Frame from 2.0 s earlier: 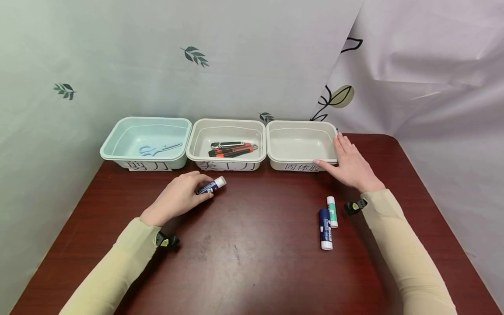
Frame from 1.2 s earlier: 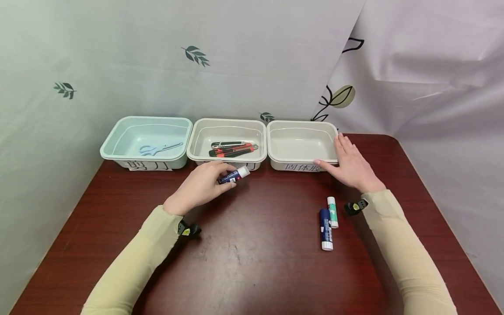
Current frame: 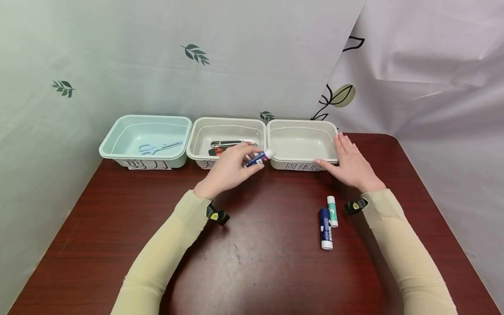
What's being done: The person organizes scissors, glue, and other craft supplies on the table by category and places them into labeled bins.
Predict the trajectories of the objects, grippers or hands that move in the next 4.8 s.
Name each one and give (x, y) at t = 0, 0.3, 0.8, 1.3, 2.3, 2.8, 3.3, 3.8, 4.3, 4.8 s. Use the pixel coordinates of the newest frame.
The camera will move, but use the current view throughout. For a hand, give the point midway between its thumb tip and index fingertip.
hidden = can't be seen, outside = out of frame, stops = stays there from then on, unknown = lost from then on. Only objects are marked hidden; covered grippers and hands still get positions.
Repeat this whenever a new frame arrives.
small blue glue stick: (260, 157) (265, 148) (277, 128) (280, 125) (303, 149) stops
left hand: (260, 158) (265, 148) (275, 129) (279, 124) (279, 118) (283, 120) (291, 131) (306, 160) (322, 205) (330, 226)

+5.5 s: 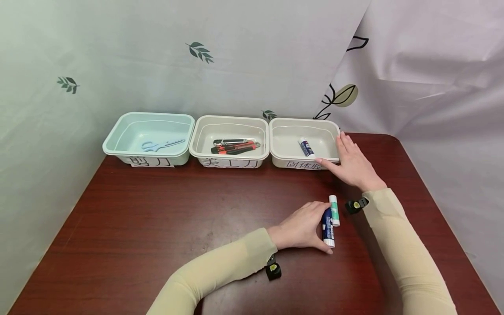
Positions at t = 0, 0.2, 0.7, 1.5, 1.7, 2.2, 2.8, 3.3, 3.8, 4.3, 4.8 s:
large blue glue stick: (328, 227) (328, 227) (324, 225) (318, 201) (316, 194) (309, 181) (299, 172) (292, 167) (288, 161) (287, 148) (288, 127)
left hand: (332, 229) (332, 229) (328, 226) (320, 202) (317, 195) (310, 181) (299, 171) (291, 167) (287, 160) (286, 146) (288, 127)

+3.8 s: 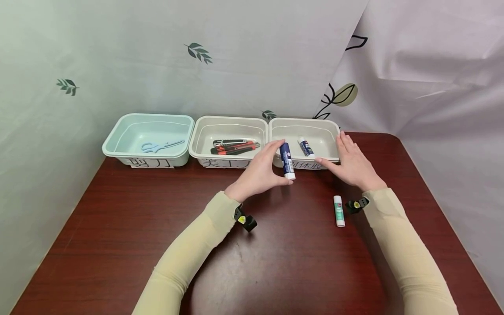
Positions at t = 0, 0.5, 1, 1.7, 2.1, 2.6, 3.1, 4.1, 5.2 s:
large blue glue stick: (287, 161) (286, 148) (287, 127) (293, 124) (294, 125) (295, 147) stops
left hand: (286, 160) (285, 146) (287, 127) (293, 122) (293, 123) (292, 125) (295, 130) (310, 166) (333, 209)

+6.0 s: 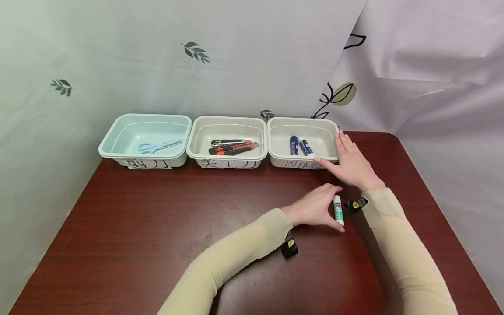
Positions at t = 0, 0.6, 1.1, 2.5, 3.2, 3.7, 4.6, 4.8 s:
green and white glue stick: (338, 210) (338, 210) (339, 210) (331, 205) (319, 200) (313, 197) (296, 189) (293, 187)
left hand: (343, 210) (342, 211) (341, 211) (333, 206) (321, 200) (314, 197) (296, 188) (294, 187)

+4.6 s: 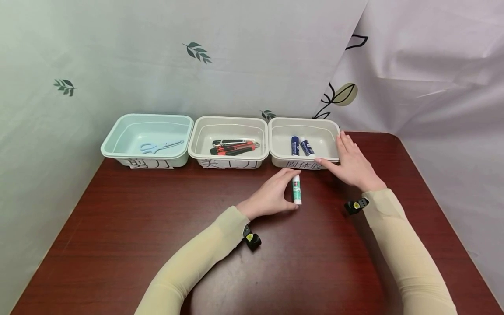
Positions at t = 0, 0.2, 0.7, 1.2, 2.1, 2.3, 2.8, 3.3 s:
green and white glue stick: (297, 189) (294, 187) (290, 184) (288, 179) (286, 164) (284, 156) (292, 125) (286, 150)
left hand: (297, 189) (295, 187) (291, 182) (289, 178) (286, 163) (285, 155) (292, 123) (286, 121)

